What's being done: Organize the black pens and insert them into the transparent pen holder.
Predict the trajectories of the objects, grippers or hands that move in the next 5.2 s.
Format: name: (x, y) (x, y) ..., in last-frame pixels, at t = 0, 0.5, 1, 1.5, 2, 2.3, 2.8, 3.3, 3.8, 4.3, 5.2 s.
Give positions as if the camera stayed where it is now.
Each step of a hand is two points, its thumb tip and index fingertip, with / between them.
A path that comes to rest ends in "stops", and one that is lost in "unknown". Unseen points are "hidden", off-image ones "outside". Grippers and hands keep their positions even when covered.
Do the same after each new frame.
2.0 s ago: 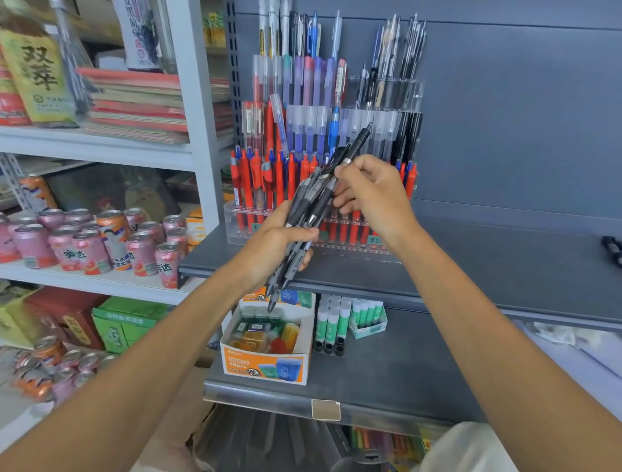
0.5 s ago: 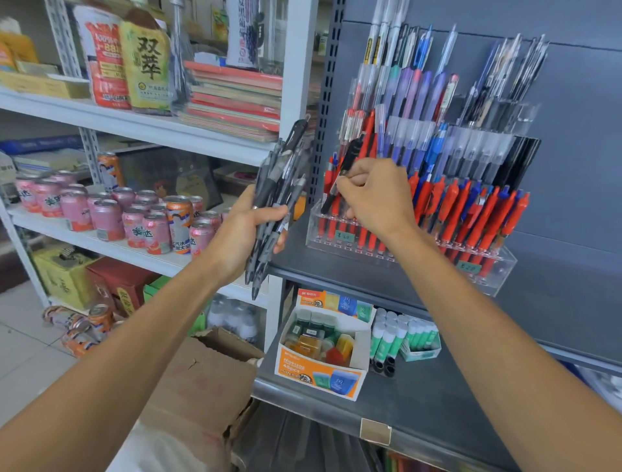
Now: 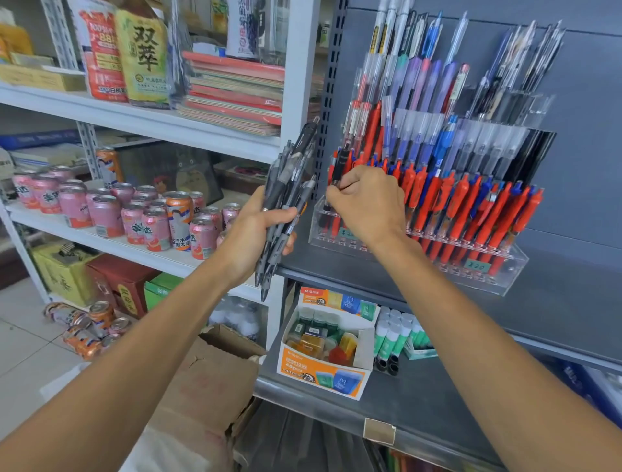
bundle of black and grey pens: (283, 204) (290, 204) (295, 204) (303, 214) (303, 219) (298, 210) (289, 207) (294, 206) (295, 205) (324, 213) (329, 215)
black retractable pen: hidden hidden hidden (325, 187) (395, 161) (392, 162) (364, 165) (344, 185) (343, 184) hidden hidden
grey and black gel pen: hidden hidden hidden hidden hidden hidden hidden hidden hidden (338, 212) (350, 217)
left hand: (295, 212)/(294, 193) (303, 209)/(301, 193) (308, 212)/(305, 190) (323, 221)/(314, 204) (326, 221)/(317, 208) (321, 208)/(311, 203) (308, 204)/(299, 196) (315, 201)/(308, 189) (315, 200)/(307, 188) (344, 212)/(338, 204) (350, 213)/(345, 207)
right hand: (328, 185)/(332, 189) (328, 179)/(334, 194) (333, 168)/(336, 195) (317, 177)/(326, 211) (385, 162)/(397, 165) (379, 166)/(380, 170) (359, 169)/(372, 165) (336, 197)/(344, 210) (336, 186)/(348, 210) (348, 184)/(350, 206) (358, 199)/(354, 216)

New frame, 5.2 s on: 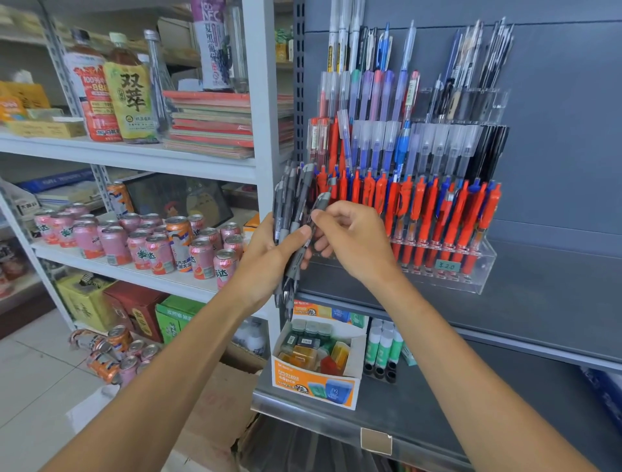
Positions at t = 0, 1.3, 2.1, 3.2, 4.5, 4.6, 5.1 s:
bundle of black and grey pens: (291, 229) (264, 212) (266, 202) (271, 212) (272, 209) (270, 209) (266, 213)
grey and black gel pen: (311, 229) (337, 176) (318, 201) stops
grey and black gel pen: hidden hidden hidden (299, 222) (354, 192) (357, 187) (351, 183)
left hand: (309, 226)/(307, 220) (284, 206)/(278, 197) (284, 199)/(283, 197) (291, 221)/(300, 208) (296, 210)/(295, 200) (294, 209)/(292, 197) (290, 214)/(287, 204)
right hand: (316, 212)/(314, 228) (335, 166)/(349, 156) (319, 203)/(322, 213) (307, 252)/(304, 253) (344, 202)/(350, 197) (343, 191)/(347, 193) (342, 188)/(346, 185)

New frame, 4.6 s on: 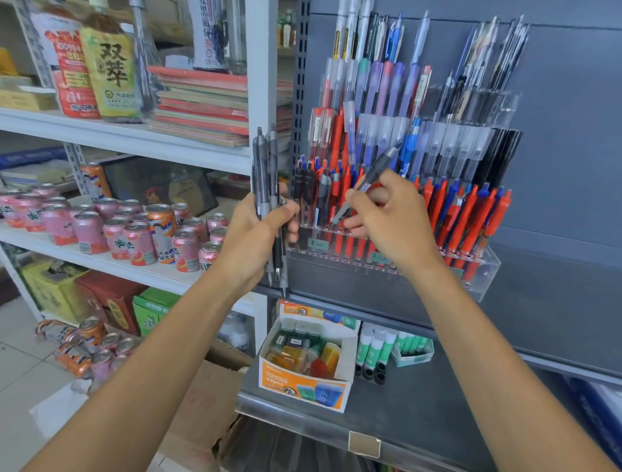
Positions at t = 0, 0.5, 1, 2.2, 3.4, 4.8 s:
bundle of black and grey pens: (268, 204) (264, 208) (260, 209) (274, 209) (291, 225) (287, 229)
grey and black gel pen: (364, 186) (358, 181) (333, 198) stops
grey and black gel pen: hidden hidden hidden (295, 244) (386, 187) (345, 201)
left hand: (294, 205)/(293, 193) (289, 211)/(286, 200) (285, 209)/(284, 200) (297, 215)/(299, 194) (313, 220)/(308, 228) (311, 235)/(310, 226)
right hand: (349, 189)/(352, 191) (347, 186)/(351, 183) (328, 212)/(332, 213) (319, 224)/(323, 250) (378, 191)/(380, 199) (343, 204)/(352, 223)

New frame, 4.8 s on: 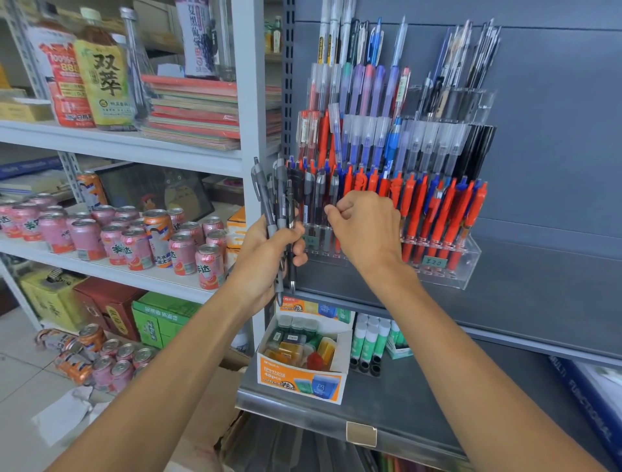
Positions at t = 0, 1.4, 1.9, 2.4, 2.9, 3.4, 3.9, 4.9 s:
bundle of black and grey pens: (277, 226) (292, 242) (288, 236) (286, 226) (288, 227) (287, 228) (297, 235) (292, 229)
glossy black pen: (291, 234) (342, 222) (366, 195) (355, 187) (347, 200) stops
grey and black gel pen: hidden hidden hidden hidden hidden hidden (311, 216) (375, 197)
left hand: (300, 231)/(299, 222) (313, 248)/(316, 233) (308, 241)/(314, 228) (312, 233)/(315, 221) (313, 236)/(316, 222) (313, 236)/(313, 222) (320, 248)/(321, 255) (313, 244)/(319, 229)
right hand: (330, 200)/(340, 219) (355, 202)/(353, 210) (365, 187)/(365, 184) (358, 182)/(357, 179) (342, 205)/(343, 209) (348, 213)/(347, 212) (319, 223)/(319, 233) (370, 198)/(372, 213)

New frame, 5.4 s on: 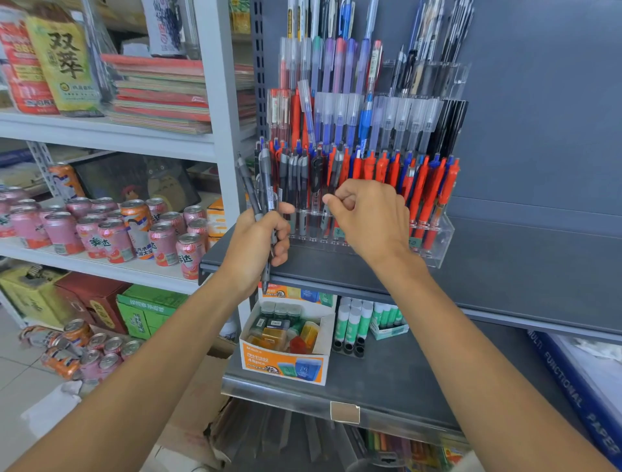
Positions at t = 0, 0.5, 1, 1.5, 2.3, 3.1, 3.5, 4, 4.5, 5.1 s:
bundle of black and grey pens: (261, 209) (264, 206) (254, 206) (264, 219) (314, 242) (310, 239) (294, 218) (282, 206) (281, 198) (281, 200)
grey and black gel pen: hidden hidden hidden hidden (333, 210) (350, 213) (386, 164) (360, 171) (343, 187) (342, 189)
left hand: (284, 226)/(293, 211) (285, 225)/(296, 208) (277, 225)/(285, 211) (284, 233)/(290, 225) (337, 264)/(334, 262) (328, 248)/(347, 245) (311, 221)/(325, 213) (300, 210)/(314, 204) (300, 200)/(318, 192) (298, 201)/(316, 193)
right hand: (325, 192)/(334, 208) (326, 191)/(334, 208) (325, 194)/(327, 206) (349, 209)/(345, 222) (332, 231)/(330, 236) (351, 211)/(356, 215) (381, 171)/(385, 172) (359, 175)/(361, 177) (343, 192)/(344, 193) (344, 191)/(346, 207)

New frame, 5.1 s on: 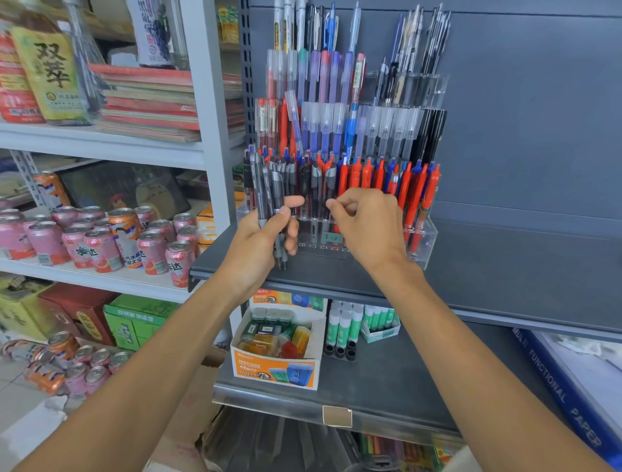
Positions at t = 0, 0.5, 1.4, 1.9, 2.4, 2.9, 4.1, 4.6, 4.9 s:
bundle of black and grey pens: (269, 206) (288, 214) (281, 206) (285, 196) (289, 206) (296, 200) (286, 196) (278, 199) (281, 199)
grey and black gel pen: hidden hidden (354, 188) (366, 172) (345, 193) (346, 193) (345, 193) (342, 194) (340, 194)
left hand: (287, 207)/(303, 198) (300, 244)/(281, 203) (303, 216)/(312, 206) (297, 206)/(304, 187) (291, 227)/(288, 221) (296, 212)/(301, 212) (287, 215)/(294, 207) (277, 215)/(283, 209) (282, 217)/(287, 210)
right hand: (331, 196)/(333, 213) (320, 203)/(314, 218) (360, 177)/(357, 196) (366, 170)/(365, 182) (339, 195)/(346, 209) (341, 195)/(346, 209) (341, 197)/(344, 211) (337, 201)/(346, 216) (337, 205)/(343, 221)

